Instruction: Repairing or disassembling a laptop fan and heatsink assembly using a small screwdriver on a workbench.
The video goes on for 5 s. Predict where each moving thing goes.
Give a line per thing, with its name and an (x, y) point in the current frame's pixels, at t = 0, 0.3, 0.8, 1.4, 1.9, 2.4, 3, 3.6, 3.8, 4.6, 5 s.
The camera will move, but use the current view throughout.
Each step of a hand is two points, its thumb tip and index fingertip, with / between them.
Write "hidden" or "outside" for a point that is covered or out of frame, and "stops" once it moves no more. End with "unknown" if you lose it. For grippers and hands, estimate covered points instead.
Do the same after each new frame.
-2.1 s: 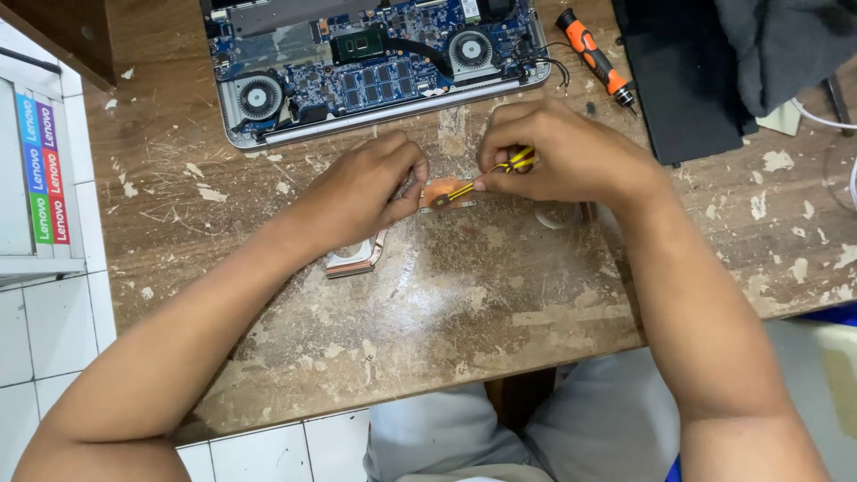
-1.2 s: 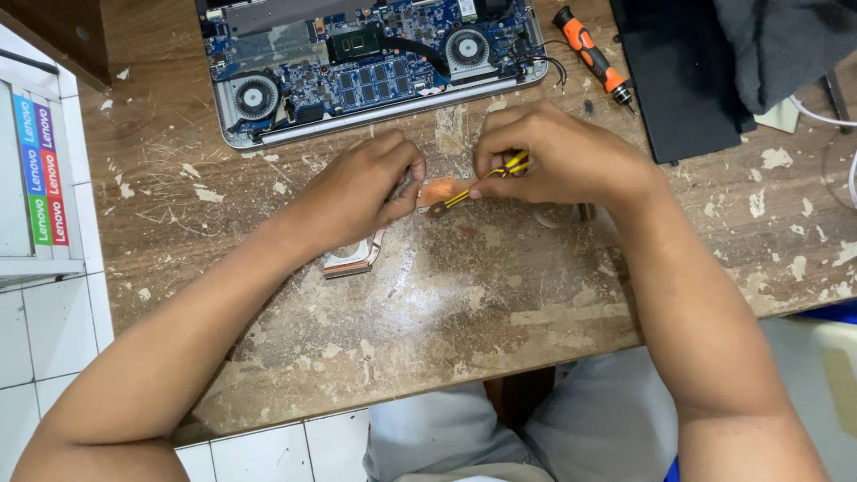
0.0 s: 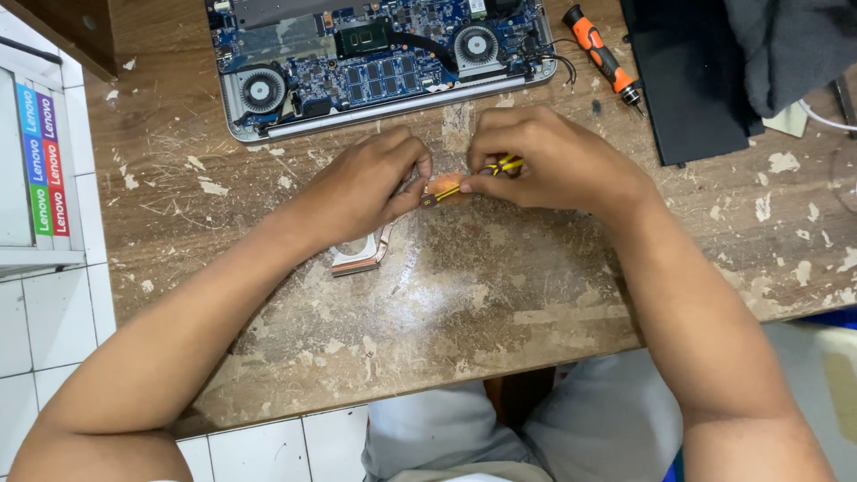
yellow utility knife: (473, 179) (469, 196) (485, 179) (472, 186) (476, 172) (467, 172) (473, 159) (463, 168) (472, 157) (455, 183) (430, 210)
left hand: (416, 186)/(417, 180) (415, 186)/(414, 181) (416, 187)/(415, 180) (415, 185)/(417, 179) (404, 190)/(417, 175) (400, 213)/(419, 176) (408, 219)/(427, 170) (412, 223)/(431, 164) (417, 227)/(435, 162) (397, 193)/(420, 175) (407, 200)/(424, 172)
right hand: (471, 186)/(472, 176) (471, 204)/(468, 192) (486, 188)/(486, 177) (473, 192)/(474, 185) (472, 177)/(483, 169) (458, 176)/(477, 171) (464, 166)/(488, 158) (455, 174)/(474, 164) (465, 167)/(487, 152) (450, 190)/(469, 183) (427, 217)/(444, 207)

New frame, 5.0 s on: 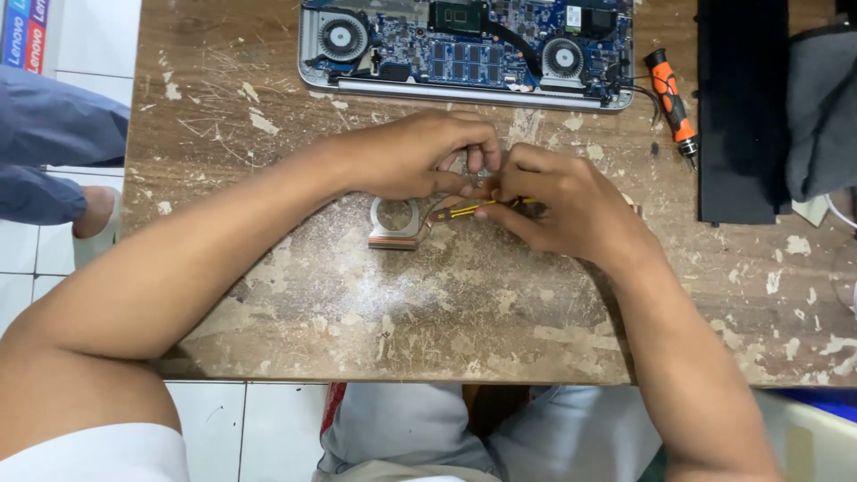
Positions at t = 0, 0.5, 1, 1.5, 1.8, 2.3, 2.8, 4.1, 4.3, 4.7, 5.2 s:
yellow utility knife: (487, 206) (472, 221) (437, 229) (422, 213) (428, 207) (450, 217) (464, 217) (488, 192) (511, 191) (527, 181) (554, 161)
copper heatsink assembly: (494, 185) (484, 187) (502, 186) (505, 186) (502, 192) (487, 190) (479, 188) (479, 190) (495, 193) (544, 197) (576, 188)
left hand: (464, 190)/(489, 167) (463, 189)/(486, 167) (458, 186)/(488, 170) (453, 191)/(490, 174) (456, 192)/(490, 176) (464, 192)/(489, 177) (463, 191)/(488, 176) (473, 165)/(485, 167) (473, 162)/(484, 167) (483, 221)/(484, 178) (453, 243)/(481, 177)
right hand: (482, 213)/(502, 207) (470, 231)/(490, 225) (441, 234)/(461, 239) (423, 216)/(448, 225) (426, 210)/(448, 223) (449, 226)/(473, 228) (462, 225)/(484, 226) (475, 221)/(479, 200) (499, 218)/(490, 189) (541, 218)/(536, 196) (571, 206)/(571, 182)

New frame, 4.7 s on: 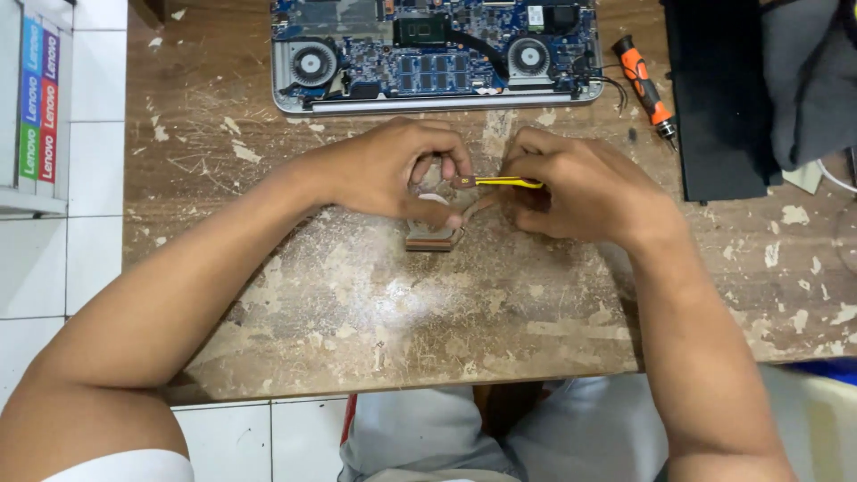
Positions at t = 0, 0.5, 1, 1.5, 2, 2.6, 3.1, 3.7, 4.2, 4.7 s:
yellow utility knife: (506, 181) (528, 159) (507, 175) (476, 191) (478, 210) (481, 214) (485, 209) (485, 213) stops
copper heatsink assembly: (522, 195) (553, 183) (546, 181) (555, 174) (554, 175) (559, 170) (566, 164) stops
left hand: (461, 225)/(461, 183) (438, 249)/(459, 182) (445, 247)/(456, 187) (443, 249)/(457, 183) (443, 246)/(458, 186) (435, 238)/(480, 179) (435, 232)/(476, 188) (432, 237)/(468, 189) (427, 237)/(465, 185) (421, 237)/(463, 191)
right hand: (524, 216)/(517, 195) (551, 201)/(547, 177) (516, 179)/(520, 180) (492, 202)/(493, 200) (498, 220)/(492, 219) (500, 220)/(481, 219) (498, 214)/(485, 219) (499, 216)/(494, 225) (500, 217)/(498, 226) (501, 218)/(491, 226)

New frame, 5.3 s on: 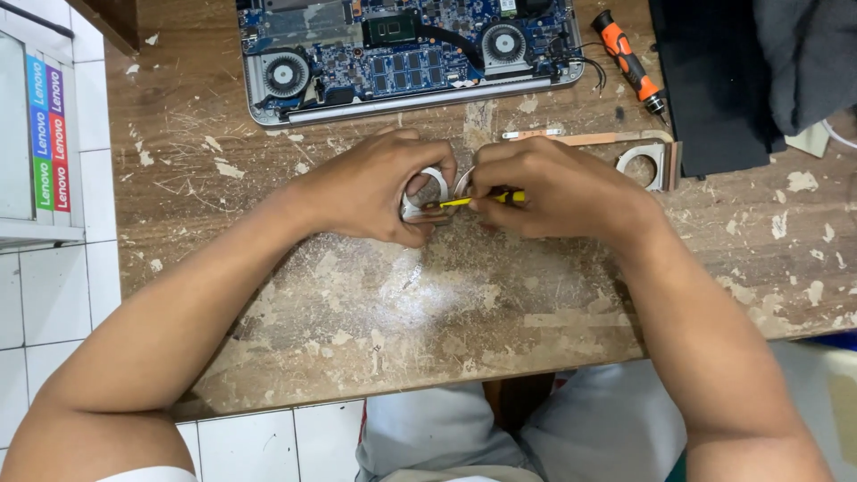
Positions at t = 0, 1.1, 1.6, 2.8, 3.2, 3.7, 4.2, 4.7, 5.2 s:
right hand: (493, 205)/(481, 213) (496, 205)/(489, 210) (496, 211)/(492, 216) (498, 202)/(494, 206) (503, 202)/(500, 209) (500, 199)/(496, 205) (492, 200)/(488, 205) stops

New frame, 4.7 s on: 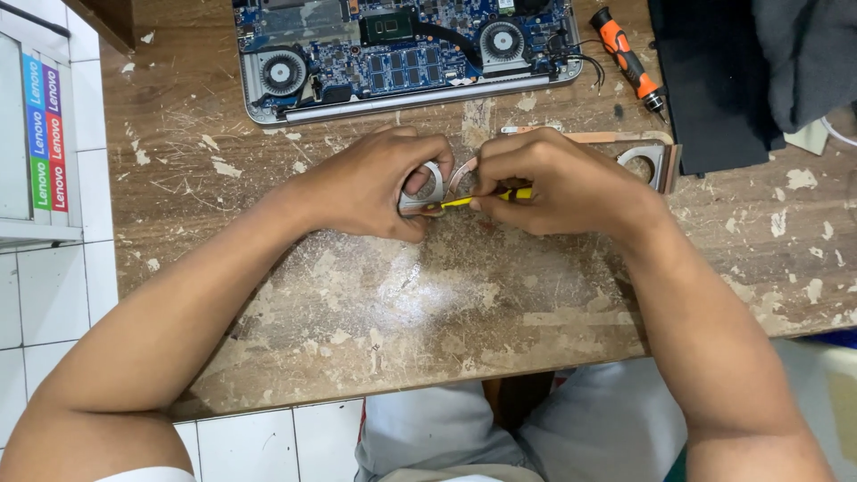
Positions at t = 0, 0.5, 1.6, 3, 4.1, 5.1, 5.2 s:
yellow utility knife: (477, 199) (474, 197) (454, 204) (444, 204) (448, 204) stops
right hand: (489, 204)/(483, 209) (491, 201)/(480, 203) (455, 211)/(448, 211) (452, 209)/(449, 212) (452, 212)/(449, 214) (459, 212)/(454, 215) (459, 212)/(454, 216)

